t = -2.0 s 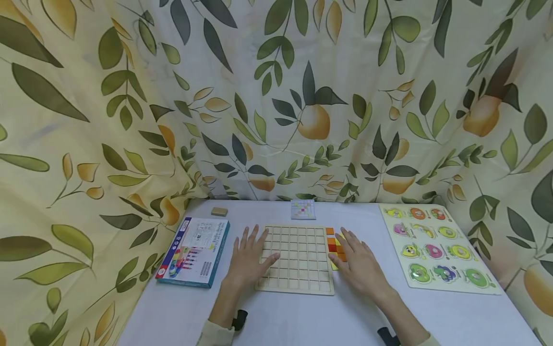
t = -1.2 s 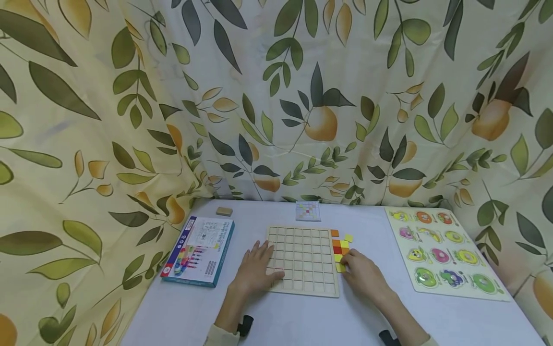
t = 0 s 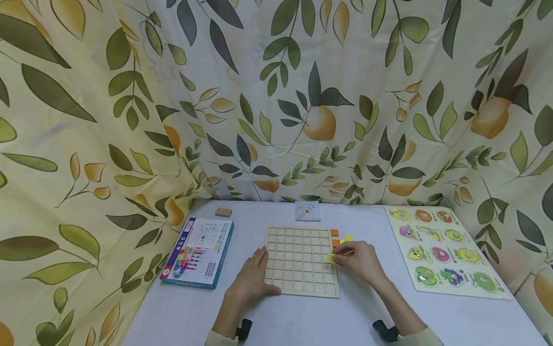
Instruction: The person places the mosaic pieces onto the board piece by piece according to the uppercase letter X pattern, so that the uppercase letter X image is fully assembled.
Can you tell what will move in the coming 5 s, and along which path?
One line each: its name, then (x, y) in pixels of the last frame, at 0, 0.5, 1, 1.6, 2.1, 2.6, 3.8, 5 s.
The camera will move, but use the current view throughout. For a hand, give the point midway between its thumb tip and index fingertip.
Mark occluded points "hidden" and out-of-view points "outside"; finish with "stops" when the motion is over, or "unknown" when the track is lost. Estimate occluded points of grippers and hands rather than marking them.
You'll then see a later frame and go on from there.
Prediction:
yellow square tile: (331, 259) (315, 248) (297, 240) (284, 237) stops
right hand: (343, 256) (326, 243) (309, 236) (296, 232) (292, 233) (291, 234) (292, 238) (334, 247)

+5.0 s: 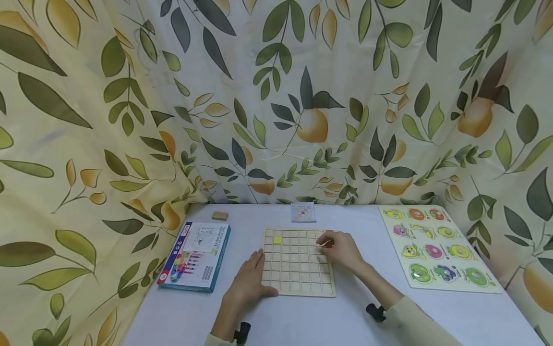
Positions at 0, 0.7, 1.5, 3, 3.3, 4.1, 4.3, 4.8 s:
yellow square tile: (334, 257) (334, 257) (335, 258) (296, 246) (289, 246) stops
right hand: (329, 246) (347, 257) (345, 255) (306, 239) (300, 239) (296, 244) (297, 244) (313, 242)

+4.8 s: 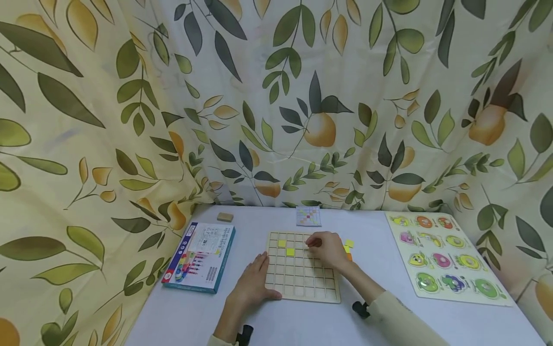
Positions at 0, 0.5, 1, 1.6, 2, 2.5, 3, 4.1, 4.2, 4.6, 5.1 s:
red square tile: (338, 255) (338, 255) (338, 255) (339, 257) (339, 260) (329, 252) (313, 253) (299, 261) stops
right hand: (318, 246) (342, 249) (347, 255) (347, 256) (349, 255) (339, 246) (323, 247) (308, 254) stops

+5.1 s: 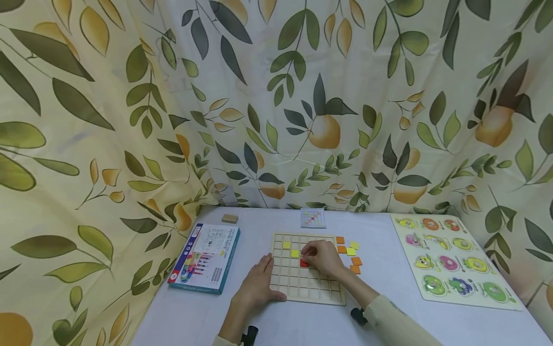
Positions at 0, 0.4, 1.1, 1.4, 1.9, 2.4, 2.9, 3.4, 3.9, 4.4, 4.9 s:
yellow square tile: (351, 251) (351, 251) (351, 251) (350, 251) (350, 251) (349, 252) (350, 252) (349, 254) (340, 252) (327, 258) (316, 270)
right hand: (311, 256) (311, 257) (317, 260) (325, 258) (354, 248) (360, 250) (360, 251) (360, 252) (351, 248) (337, 255) (327, 266)

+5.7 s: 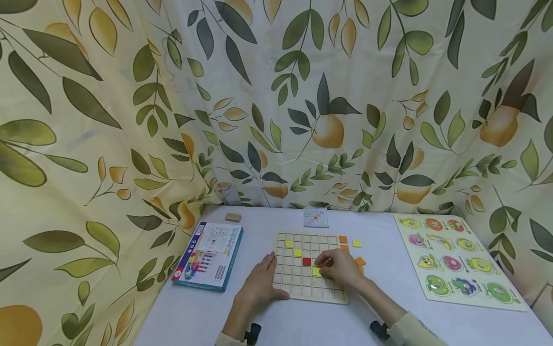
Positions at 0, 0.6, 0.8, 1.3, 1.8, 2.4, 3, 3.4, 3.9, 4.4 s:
yellow square tile: (357, 243) (357, 243) (357, 243) (357, 243) (357, 242) (353, 242) (340, 255) (334, 271) (329, 281) (327, 283)
right hand: (327, 268) (330, 265) (334, 258) (358, 242) (368, 240) (364, 239) (350, 251) (345, 265) (340, 278) (338, 278)

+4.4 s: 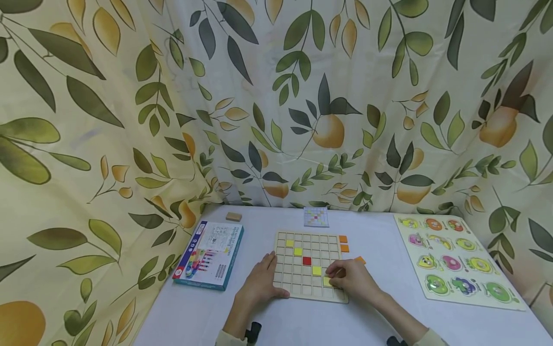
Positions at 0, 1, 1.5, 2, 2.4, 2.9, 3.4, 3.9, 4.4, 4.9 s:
orange square tile: (358, 270) (358, 270) (357, 270) (355, 269) (346, 257) (334, 247) (328, 245) stops
right hand: (338, 278) (362, 268) (368, 267) (364, 265) (357, 251) (345, 240) (339, 238) (334, 241) (340, 240) (355, 247)

